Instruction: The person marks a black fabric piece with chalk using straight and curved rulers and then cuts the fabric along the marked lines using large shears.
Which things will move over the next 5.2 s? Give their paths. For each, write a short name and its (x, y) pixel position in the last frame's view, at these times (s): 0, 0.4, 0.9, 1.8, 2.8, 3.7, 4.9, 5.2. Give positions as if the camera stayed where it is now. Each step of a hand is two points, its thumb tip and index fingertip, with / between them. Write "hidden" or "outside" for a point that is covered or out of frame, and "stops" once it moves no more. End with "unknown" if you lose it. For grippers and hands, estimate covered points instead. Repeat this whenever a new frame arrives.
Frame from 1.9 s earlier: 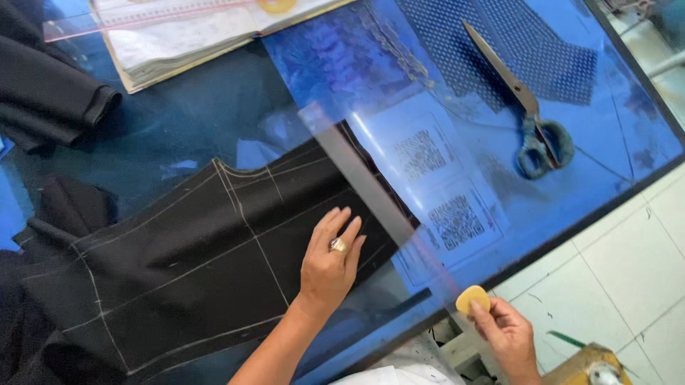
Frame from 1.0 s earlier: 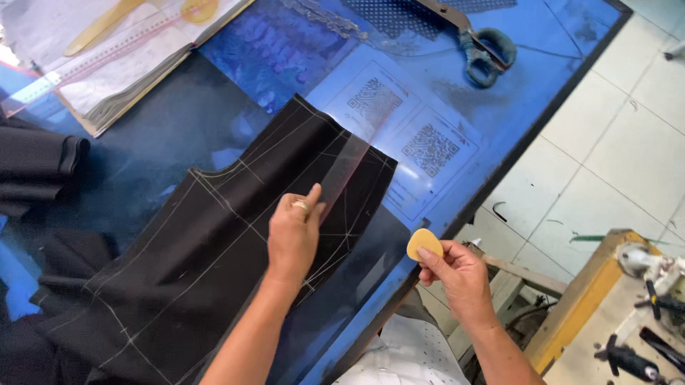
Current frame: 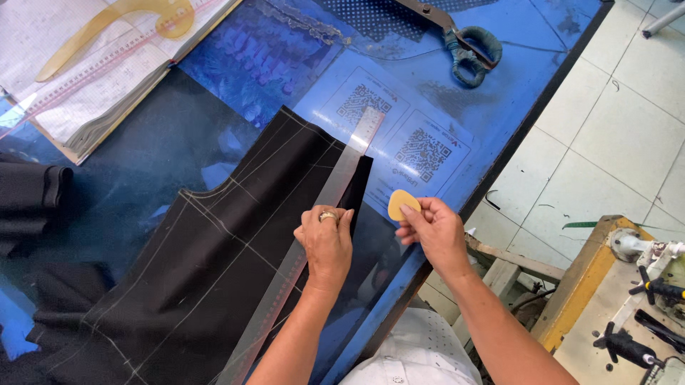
long clear straight ruler: (298, 255) (293, 260) (291, 257) (316, 250) (326, 266) (283, 321) (261, 328) (279, 286)
yellow tailor's chalk: (404, 205) (406, 193) (385, 189) (395, 181) (377, 206) (354, 252) (322, 311) (389, 264)
left hand: (351, 212)/(346, 224) (342, 207)/(336, 225) (343, 209)/(338, 220) (336, 230)/(337, 199) (340, 241)/(341, 210) (305, 297)/(310, 264) (282, 308)/(291, 276) (299, 245)/(293, 216)
right hand: (403, 207)/(407, 206) (403, 197)/(414, 183) (385, 193)/(392, 176) (395, 181)/(401, 170) (375, 210)/(378, 196) (352, 253)/(359, 240) (329, 308)/(334, 292) (391, 269)/(400, 251)

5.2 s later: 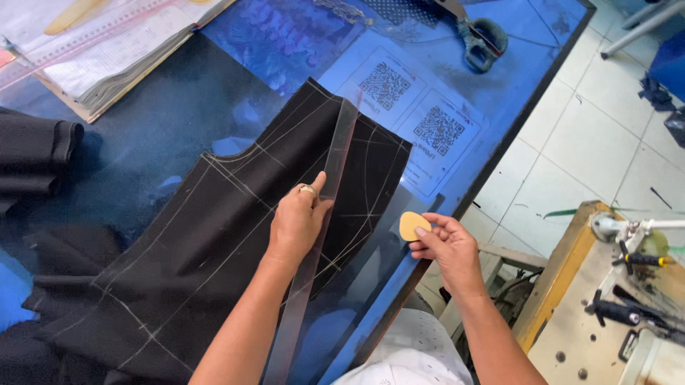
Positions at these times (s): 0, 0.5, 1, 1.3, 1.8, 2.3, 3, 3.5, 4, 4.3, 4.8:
long clear straight ruler: (312, 244) (324, 225) (324, 225) (324, 225) (321, 226) (322, 203) (317, 205) (320, 211) (330, 222) (355, 233) (361, 241)
yellow tailor's chalk: (414, 227) (438, 155) (433, 148) (429, 152) (411, 149) (397, 131) (391, 127) (389, 130) hidden hidden hidden
large chalk-lined black trouser panel: (238, 244) (248, 241) (249, 235) (250, 232) (249, 234) (249, 234) (248, 238) (249, 235) (248, 236) (250, 232) (247, 237)
left hand: (329, 207)/(322, 179) (403, 178)/(392, 176) (403, 163)/(396, 173) (383, 162)/(381, 167) (340, 199)/(322, 187) (349, 174)/(337, 183) (343, 179)/(338, 176) (344, 181)/(333, 190) (346, 196)/(340, 177) (356, 213)/(345, 190) (361, 222)/(348, 199)
right hand: (418, 230)/(424, 215) (444, 158)/(446, 147) (439, 149)/(438, 146) (436, 150)/(431, 152) (411, 157)/(405, 139) (408, 144)/(403, 129) (397, 132)/(401, 121) (402, 139)/(400, 128) (389, 154)/(388, 156) (392, 155)/(392, 161) (390, 182)/(386, 178)

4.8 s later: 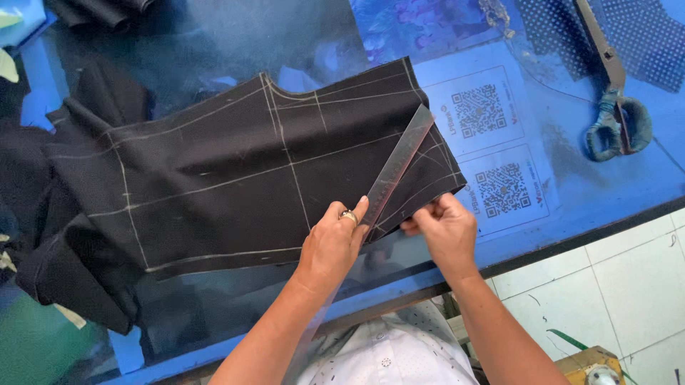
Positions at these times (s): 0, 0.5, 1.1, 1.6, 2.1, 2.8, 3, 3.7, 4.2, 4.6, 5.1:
long clear straight ruler: (349, 248) (353, 254) (383, 144) (458, 195) (458, 194) (457, 203) (440, 217) (388, 256) (386, 258) (389, 261) (400, 270)
yellow tailor's chalk: hidden (389, 245) (466, 165) (454, 142) (437, 131) (453, 139) (455, 136) (447, 144) (388, 160) (371, 170) (341, 204)
large chalk-lined black trouser panel: (253, 176) (254, 178) (262, 173) (266, 172) (261, 174) (259, 175) (257, 177) (254, 176) (248, 180) (229, 183) (218, 193)
left hand: (363, 230)/(365, 200) (367, 236)/(367, 204) (350, 117)/(325, 118) (423, 175)/(398, 151) (434, 186)/(414, 160) (438, 186)/(396, 134) (424, 203)/(380, 154) (383, 247)/(337, 210) (384, 243)/(370, 239) (384, 248)/(368, 235) (385, 249)/(369, 239)
right hand: (416, 210)/(415, 205) (393, 247)/(398, 229) (469, 164)/(467, 149) (457, 143)/(453, 127) (438, 137)/(433, 121) (462, 134)/(458, 134) (465, 123)/(462, 129) (452, 131)/(455, 133) (393, 152)/(397, 147) (370, 159)/(376, 159) (343, 196)/(344, 191)

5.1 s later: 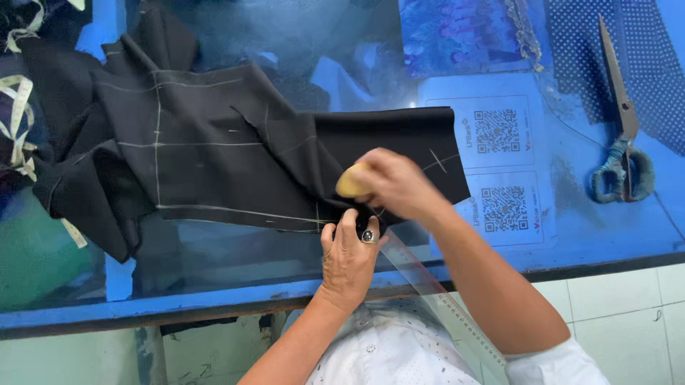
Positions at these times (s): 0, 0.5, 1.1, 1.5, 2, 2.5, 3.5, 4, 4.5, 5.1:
long clear straight ruler: (396, 250) (395, 250) (395, 253) (428, 307) (444, 190) (463, 212) (458, 210) (463, 215) (385, 221) (390, 245)
yellow tailor's chalk: (353, 181) (376, 191) (467, 304) (558, 316) (544, 294) (561, 254) (451, 130) (557, 232) (480, 311) (487, 206)
large chalk-lined black trouser panel: (241, 148) (240, 148) (239, 145) (184, 109) (154, 120) stops
small black fabric pocket piece: (391, 137) (391, 137) (391, 137) (391, 137) (391, 137) (391, 137) (358, 158) stops
left hand: (385, 234)/(372, 219) (384, 236)/(372, 221) (385, 238)/(374, 220) (243, 138)/(241, 145) (435, 192)/(427, 162) (441, 185)/(433, 162) (454, 199)/(435, 164) (443, 187)/(429, 175) (390, 217)/(380, 197) (384, 235)/(368, 217)
right hand: (357, 173)/(358, 171) (376, 195)/(370, 176) (467, 301)/(457, 302) (557, 313)/(548, 313) (552, 287)/(539, 289) (560, 252)/(553, 251) (450, 134)/(449, 121) (556, 236)/(547, 227) (488, 309)/(478, 309) (493, 204)/(491, 200)

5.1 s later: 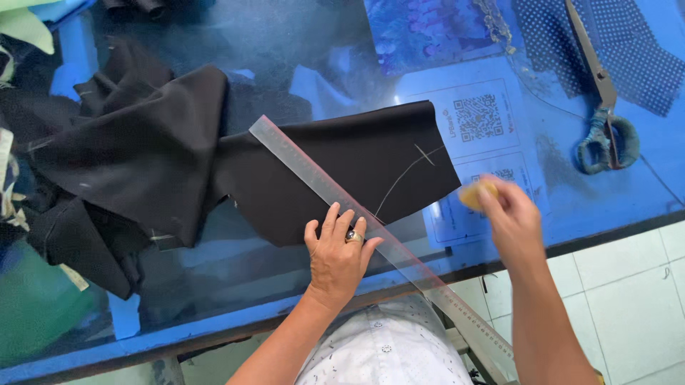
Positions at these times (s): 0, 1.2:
yellow tailor's chalk: (476, 195) (380, 198)
small black fabric pocket piece: (337, 171) (307, 183)
right hand: (481, 192)/(479, 188) (381, 207)/(376, 193)

